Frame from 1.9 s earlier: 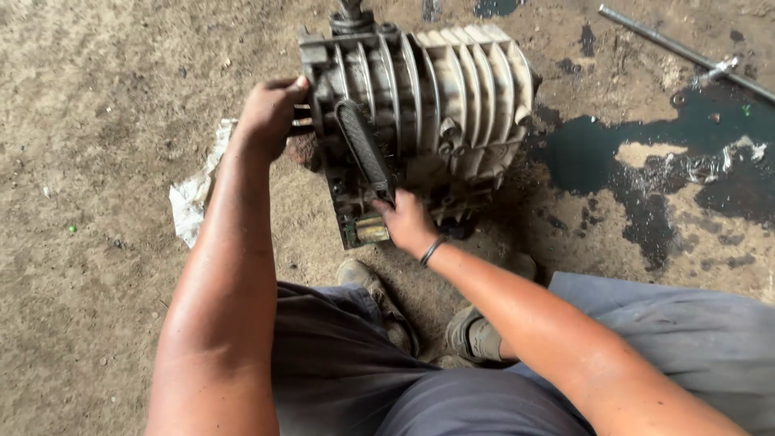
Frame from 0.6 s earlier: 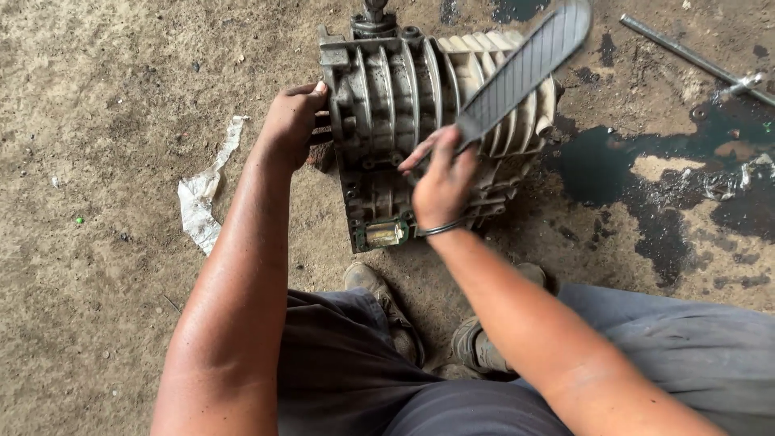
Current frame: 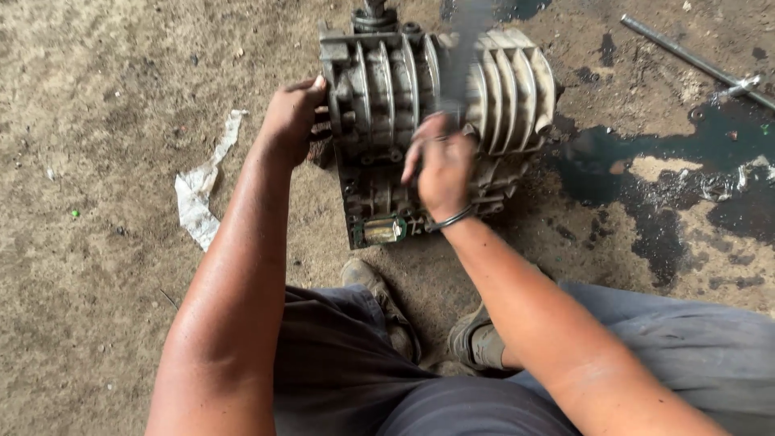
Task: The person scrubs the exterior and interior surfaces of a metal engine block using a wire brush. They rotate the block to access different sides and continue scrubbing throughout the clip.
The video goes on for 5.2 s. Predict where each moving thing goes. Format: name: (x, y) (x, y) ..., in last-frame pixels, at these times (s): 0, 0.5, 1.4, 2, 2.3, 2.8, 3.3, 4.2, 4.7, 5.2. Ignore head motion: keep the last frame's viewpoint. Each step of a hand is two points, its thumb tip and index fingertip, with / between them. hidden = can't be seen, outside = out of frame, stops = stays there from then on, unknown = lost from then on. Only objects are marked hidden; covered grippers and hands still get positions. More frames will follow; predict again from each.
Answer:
black wire brush: (461, 63) (371, 114) (366, 136) (368, 142) (423, 170) (465, 52) (314, 38) (436, 37) (406, 101) (453, 158)
ribbed metal engine block: (431, 132) (434, 134) (414, 143) (415, 142) (417, 149) (419, 148) (417, 141) (420, 134) (422, 134) (416, 141)
left hand: (326, 85)/(334, 87) (328, 82)/(338, 85) (314, 75)/(326, 92) (315, 76)/(325, 95) (319, 79)/(326, 95) (309, 72)/(315, 84) (300, 76)/(318, 95) (299, 73)/(315, 97) (301, 63)/(316, 91) (331, 69)/(317, 90)
right hand: (425, 134)/(412, 154) (381, 156)/(383, 173) (372, 180)/(379, 197) (376, 192)/(380, 207) (416, 227)/(432, 217) (498, 69)/(513, 65) (354, 25)/(399, 53) (460, 44)/(488, 60) (434, 129)/(466, 148) (454, 201)/(453, 207)

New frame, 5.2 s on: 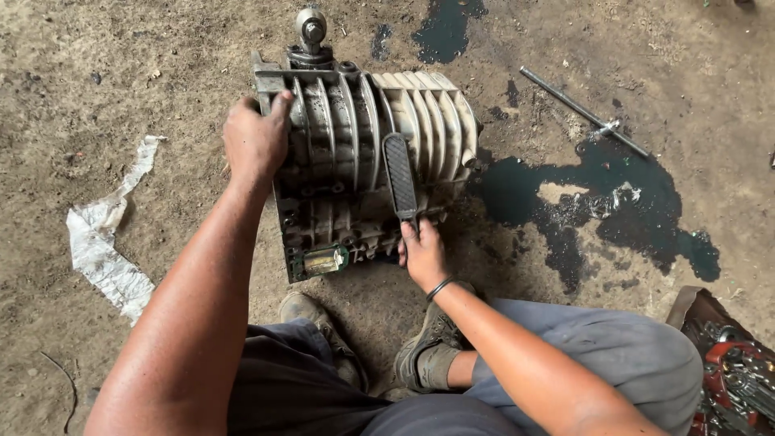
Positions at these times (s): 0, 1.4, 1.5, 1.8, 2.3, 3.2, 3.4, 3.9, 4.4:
black wire brush: (401, 183) (389, 214) (391, 185) (389, 114) (389, 119) (411, 218) (465, 183) (482, 176) (423, 168)
ribbed metal engine block: (366, 167) (368, 164) (372, 165) (374, 166) (379, 167) (393, 175) (381, 180) stops
left hand: (282, 96)/(264, 114) (281, 105)/(272, 109) (285, 103)/(271, 108) (284, 105)/(274, 109) (287, 106)/(276, 111) (288, 86)/(267, 103) (173, 46)/(198, 67) outside (188, 15)/(181, 16)
right hand: (403, 224)/(402, 230) (387, 242)/(388, 254) (385, 217)/(390, 230) (387, 165)/(385, 183) (389, 172)/(385, 192) (425, 244)/(430, 249) (461, 223)/(461, 234) (472, 211)/(466, 220) (420, 216)/(422, 221)

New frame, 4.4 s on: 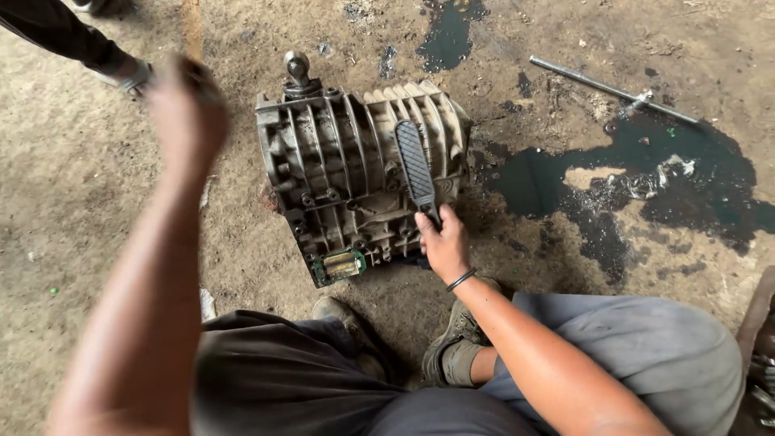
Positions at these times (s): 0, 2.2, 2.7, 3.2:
black wire brush: (417, 171) (397, 182) (404, 197) (413, 217)
right hand: (419, 216)/(424, 220) (397, 217)/(401, 233) (403, 234)/(407, 253) (411, 245)/(416, 255)

